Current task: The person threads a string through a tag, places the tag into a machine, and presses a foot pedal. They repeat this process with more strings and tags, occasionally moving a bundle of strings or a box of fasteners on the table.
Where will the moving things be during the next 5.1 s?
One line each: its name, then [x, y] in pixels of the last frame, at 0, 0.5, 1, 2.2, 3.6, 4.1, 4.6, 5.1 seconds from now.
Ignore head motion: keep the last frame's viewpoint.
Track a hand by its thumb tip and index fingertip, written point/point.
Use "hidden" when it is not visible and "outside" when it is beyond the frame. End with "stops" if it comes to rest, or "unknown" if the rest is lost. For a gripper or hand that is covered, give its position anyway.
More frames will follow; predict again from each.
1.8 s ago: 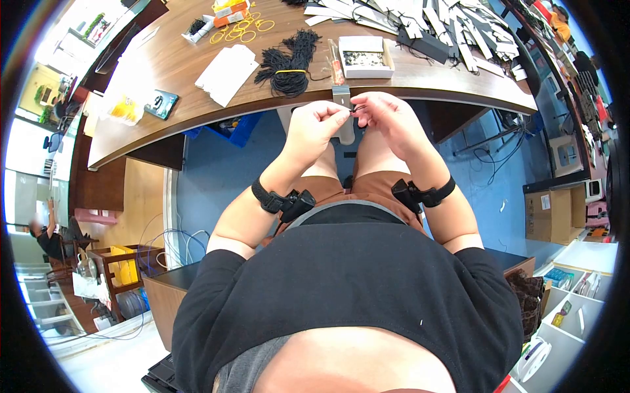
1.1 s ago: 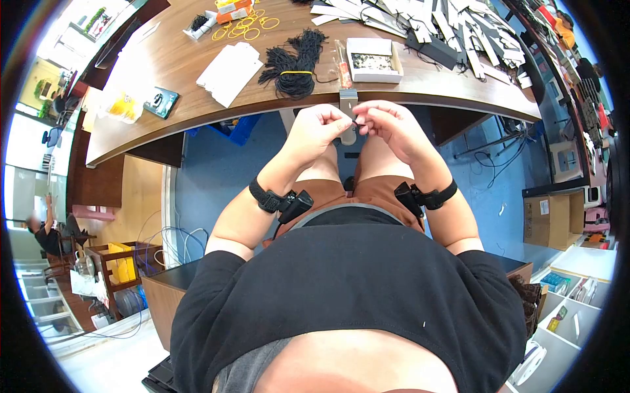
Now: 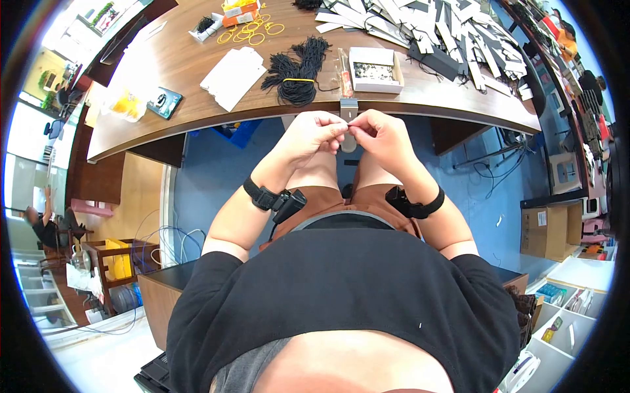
white paper tag: [348, 135] [348, 135] [348, 135] [343, 147] [338, 146] [340, 134] [346, 145] [344, 151]
black string loop: [348, 126] [350, 123] [352, 126] [344, 134] [344, 127] [355, 127] [360, 142] [365, 141]
left hand: [344, 125]/[346, 128] [343, 128]/[340, 126] [346, 128]/[348, 126] [342, 136]/[347, 138] [338, 127]/[344, 131] [348, 143]/[352, 135] [355, 156]/[350, 153] [344, 126]/[346, 157]
right hand: [353, 131]/[352, 127] [359, 123]/[360, 123] [354, 127]/[353, 125] [349, 136]/[352, 131] [343, 136]/[342, 123] [364, 118]/[359, 122] [371, 113]/[362, 122] [389, 103]/[378, 113]

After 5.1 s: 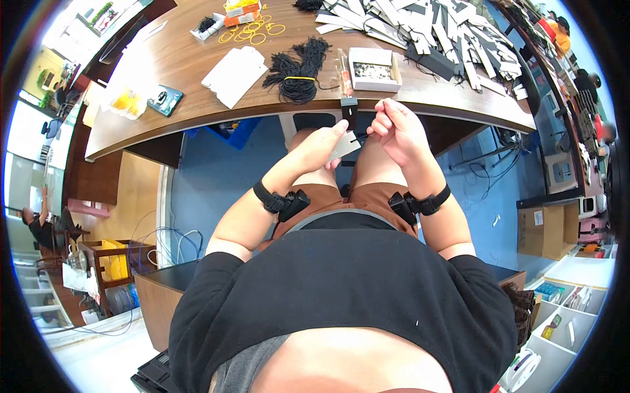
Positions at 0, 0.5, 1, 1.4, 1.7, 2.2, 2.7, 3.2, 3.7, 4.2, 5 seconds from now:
black string loop: [365, 137] [352, 127] hidden hidden hidden hidden hidden hidden hidden hidden hidden
white paper tag: hidden hidden [218, 76] [332, 109] [343, 137] [339, 137] [340, 132] stops
black string loop: hidden hidden hidden hidden hidden hidden [292, 95] [303, 118] [321, 153] [338, 144] [334, 110]
left hand: [344, 122]/[346, 153] [342, 117]/[334, 117] [227, 94]/[206, 86] [319, 134]/[317, 112] [341, 134]/[341, 127] [345, 123]/[338, 125] [320, 131]/[323, 133] [295, 101]/[315, 103] [326, 112]/[332, 122] [340, 113]/[355, 117] [332, 107]/[339, 117]
right hand: [388, 100]/[377, 110] [359, 132]/[362, 128] [403, 55]/[405, 44] [350, 115]/[342, 118] [354, 132]/[355, 137] [336, 101]/[340, 100] [296, 98]/[300, 94] [310, 130]/[316, 127] [343, 125]/[342, 132] [352, 123]/[353, 119] [370, 120]/[363, 124]

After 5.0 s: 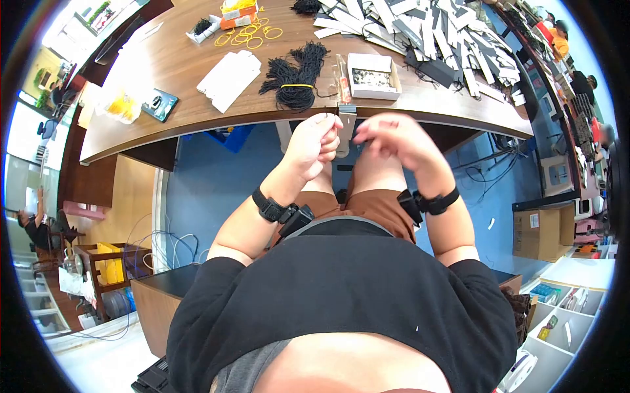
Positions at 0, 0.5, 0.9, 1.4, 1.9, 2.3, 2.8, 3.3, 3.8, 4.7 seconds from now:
black string loop: [333, 120] [336, 121] [337, 122] [330, 120] [334, 122] [329, 121] [333, 124] [337, 127] [335, 130] [349, 126]
small metal fastener: hidden hidden hidden [369, 59] [362, 78] [355, 99] [344, 118] [347, 124] [343, 124] [351, 125]
left hand: [331, 117]/[338, 127] [341, 121]/[348, 132] [340, 122]/[350, 129] [337, 123]/[347, 127] [340, 124]/[350, 129] [336, 123]/[345, 126] [340, 126]/[346, 124] [343, 131]/[347, 131] [342, 132]/[343, 144] [349, 129]/[352, 129]
right hand: [370, 131]/[362, 134] [371, 81]/[372, 80] [368, 79]/[368, 79] [372, 61]/[370, 61] [372, 79]/[372, 80] [359, 95]/[357, 90] [351, 118]/[344, 101] [348, 129]/[345, 119] [346, 128]/[344, 126] [356, 124]/[351, 122]

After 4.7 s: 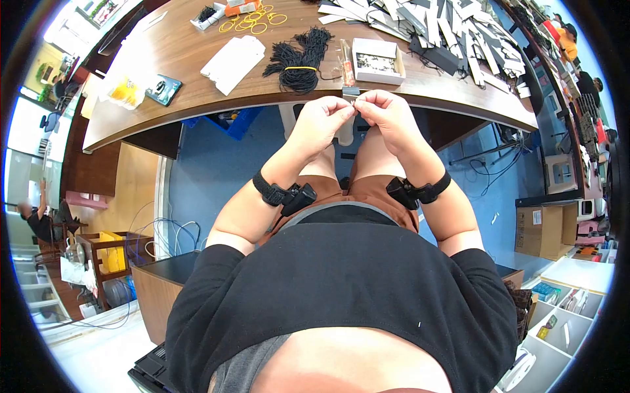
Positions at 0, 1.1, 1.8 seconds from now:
black string loop: [352, 106] [351, 107] [342, 113]
left hand: [352, 110]/[355, 109] [342, 111]/[343, 112] [344, 120]/[346, 117]
right hand: [359, 104]/[354, 103] [364, 110]/[366, 105] [351, 114]/[350, 111]

